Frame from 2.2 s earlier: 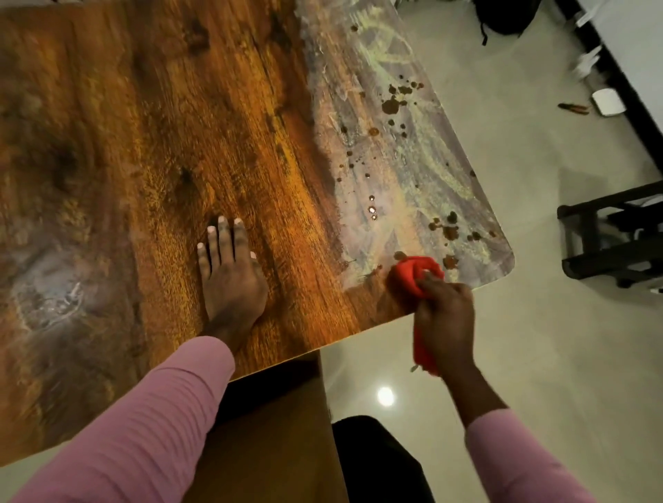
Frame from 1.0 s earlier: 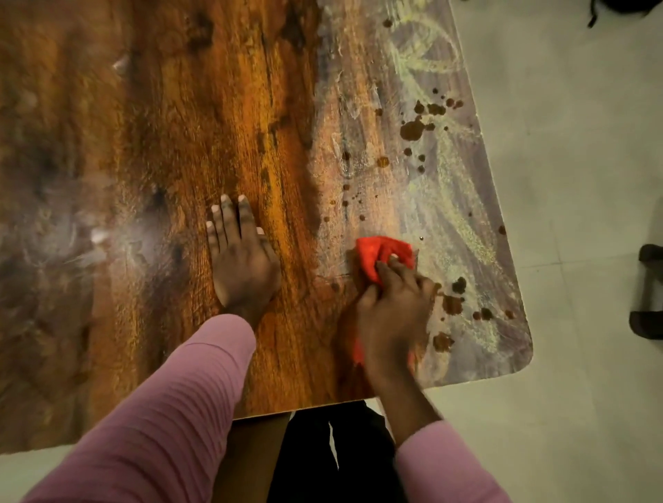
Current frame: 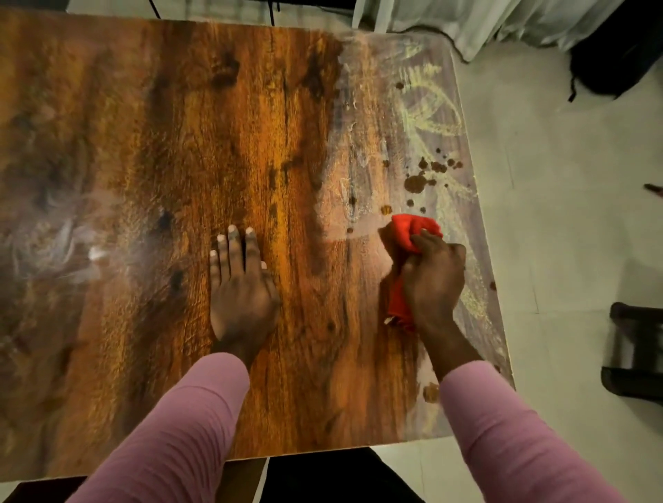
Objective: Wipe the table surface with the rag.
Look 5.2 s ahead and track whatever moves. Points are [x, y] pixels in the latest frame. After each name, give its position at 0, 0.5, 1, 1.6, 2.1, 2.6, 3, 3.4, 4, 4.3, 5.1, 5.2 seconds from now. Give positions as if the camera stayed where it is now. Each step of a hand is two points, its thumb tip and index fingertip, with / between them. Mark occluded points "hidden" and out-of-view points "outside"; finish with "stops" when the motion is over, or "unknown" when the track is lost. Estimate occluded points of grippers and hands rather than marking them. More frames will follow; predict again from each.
red rag: [408, 234] [376, 210] [344, 190] [391, 144] [389, 104] [384, 78] [337, 65] [305, 33] [292, 28] [409, 37] [414, 51] [442, 46]
left hand: [261, 264]/[243, 230] [262, 264]/[245, 233] [262, 250]/[239, 221] [289, 143]/[275, 117] [292, 138]/[276, 117] [293, 138]/[277, 116] [292, 140]/[276, 118] [292, 141]/[276, 120] [290, 139]/[276, 115] [292, 137]/[277, 115] [356, 106]/[343, 81] [357, 107]/[344, 82]
right hand: [417, 256]/[416, 232] [385, 228]/[385, 201] [362, 207]/[350, 188] [398, 163]/[397, 145] [396, 123]/[397, 107] [391, 94]/[392, 80] [350, 80]/[346, 64] [317, 49]/[309, 33] [306, 41]/[297, 22] [418, 45]/[420, 32] [432, 65]/[418, 49] [456, 60]/[447, 50]

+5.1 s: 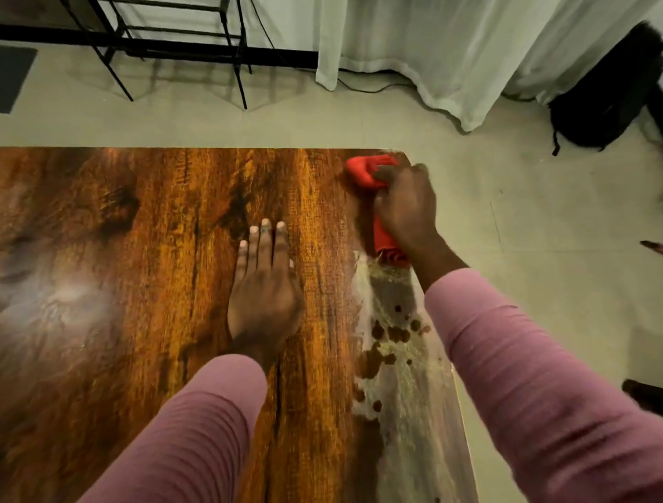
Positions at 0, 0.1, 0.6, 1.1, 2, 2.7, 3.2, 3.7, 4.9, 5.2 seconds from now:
red rag: [367, 174] [401, 167] [405, 172] [412, 228] [433, 323] [367, 402] [370, 446] [379, 480] outside outside
left hand: [288, 260]/[274, 223] [288, 261]/[275, 223] [293, 264]/[278, 223] [291, 266]/[277, 222] [291, 265]/[278, 224] [290, 269]/[275, 224] [291, 270]/[280, 224] [293, 438]/[289, 373] outside/[298, 486] outside/[298, 490]
right hand: [389, 192]/[372, 171] [419, 186]/[409, 170] [423, 191]/[413, 168] [423, 257]/[417, 229] [447, 361]/[432, 321] [375, 449]/[366, 408] [378, 498]/[368, 451] outside/[375, 489] outside outside

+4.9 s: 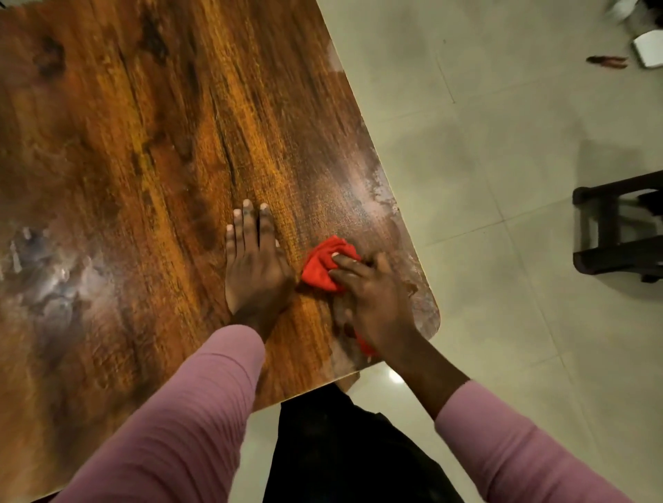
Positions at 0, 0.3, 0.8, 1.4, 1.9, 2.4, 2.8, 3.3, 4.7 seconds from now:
red rag: [326, 264] [341, 259] [351, 291] [360, 337] [336, 360] [389, 346] [422, 304] [419, 324] [372, 181]
left hand: [271, 243]/[257, 208] [272, 244]/[256, 207] [274, 244]/[257, 207] [273, 245]/[258, 209] [274, 244]/[258, 208] [272, 245]/[256, 209] [275, 246]/[261, 209] [278, 249]/[263, 211] [315, 136]/[288, 117]
right hand: [345, 297]/[330, 272] [350, 288]/[339, 265] [359, 322]/[350, 296] [367, 375]/[360, 345] [341, 402]/[334, 371] [399, 378]/[389, 349] [436, 337]/[421, 306] [445, 351]/[422, 329] [400, 184]/[375, 182]

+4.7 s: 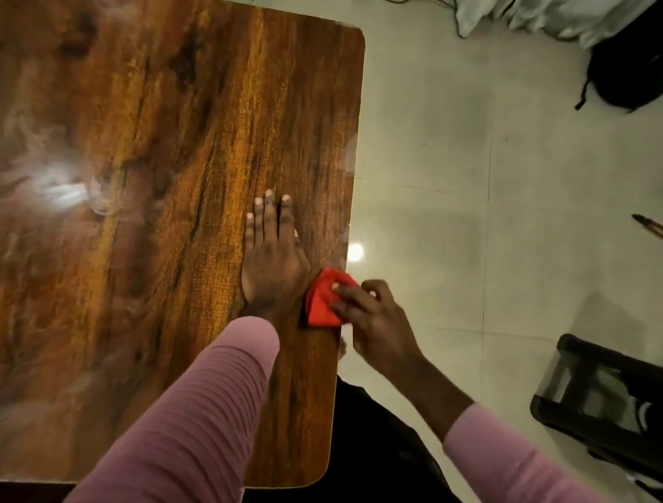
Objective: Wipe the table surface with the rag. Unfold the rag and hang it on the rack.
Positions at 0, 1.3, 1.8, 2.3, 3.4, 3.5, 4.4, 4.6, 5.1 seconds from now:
red rag: [326, 299] [338, 223] [347, 93] [349, 46] [323, 125] [323, 155] [469, 284] [549, 243] [576, 127]
left hand: [291, 231]/[277, 197] [307, 234]/[281, 200] [288, 132]/[272, 99] [301, 140]/[285, 110] [311, 128]/[287, 99] [304, 141]/[284, 107] [389, 291]/[379, 236] [476, 251]/[450, 201] [525, 123]/[505, 70]
right hand: [350, 317]/[330, 299] [329, 249]/[343, 214] [346, 121]/[351, 91] [354, 72]/[355, 51] [334, 150]/[321, 122] [331, 181]/[319, 152] [519, 245]/[506, 222] [590, 193]/[560, 176] [607, 86]/[589, 74]

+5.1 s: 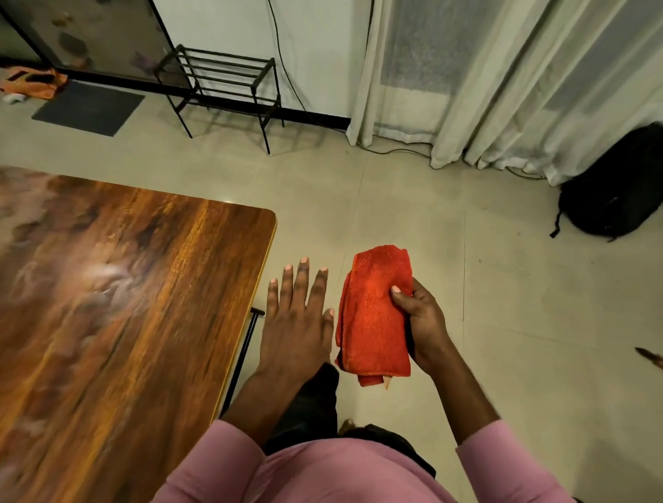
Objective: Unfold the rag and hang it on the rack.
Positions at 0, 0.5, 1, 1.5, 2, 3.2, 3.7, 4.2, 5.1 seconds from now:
red rag: [374, 314] [362, 163] [340, 81] [300, 36] outside [178, 56] [205, 104] stops
left hand: [327, 310]/[317, 270] [312, 180]/[307, 146] [299, 106]/[290, 77] [271, 56]/[259, 43] [182, 23]/[177, 9] [160, 63]/[168, 53] [196, 107]/[202, 98] [196, 92]/[202, 99] [200, 96]/[201, 99]
right hand: [391, 287]/[383, 275] [376, 141]/[368, 135] [348, 61]/[341, 59] [303, 18]/[296, 17] outside [188, 47]/[191, 46] [211, 96]/[211, 92] stops

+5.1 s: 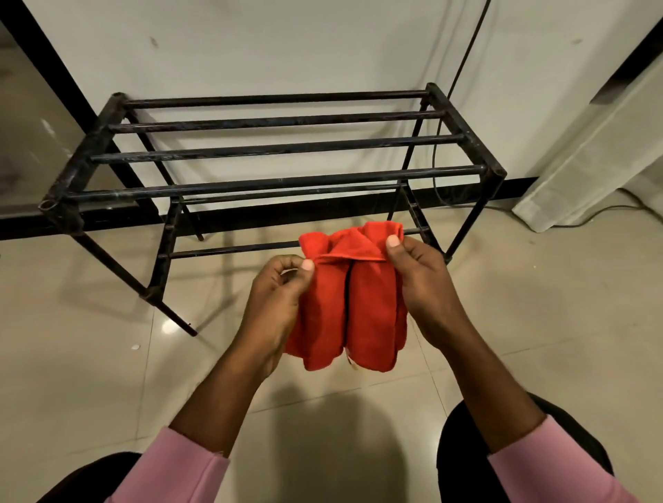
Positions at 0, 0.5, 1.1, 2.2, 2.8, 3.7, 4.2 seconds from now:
red rag: [348, 299] [342, 317] [345, 317] [327, 286] [357, 296] [305, 237] [268, 208]
left hand: [311, 260]/[315, 268] [314, 268]/[312, 259] [331, 290]/[316, 275] [329, 216]/[327, 235] [333, 229]/[336, 214] [110, 208]/[123, 199] [131, 131]/[130, 128]
right hand: [390, 231]/[364, 239] [384, 249]/[385, 218] [379, 253]/[367, 257] [392, 249]/[388, 243] [404, 188]/[393, 208] [514, 81]/[493, 117] [388, 152]/[389, 138]

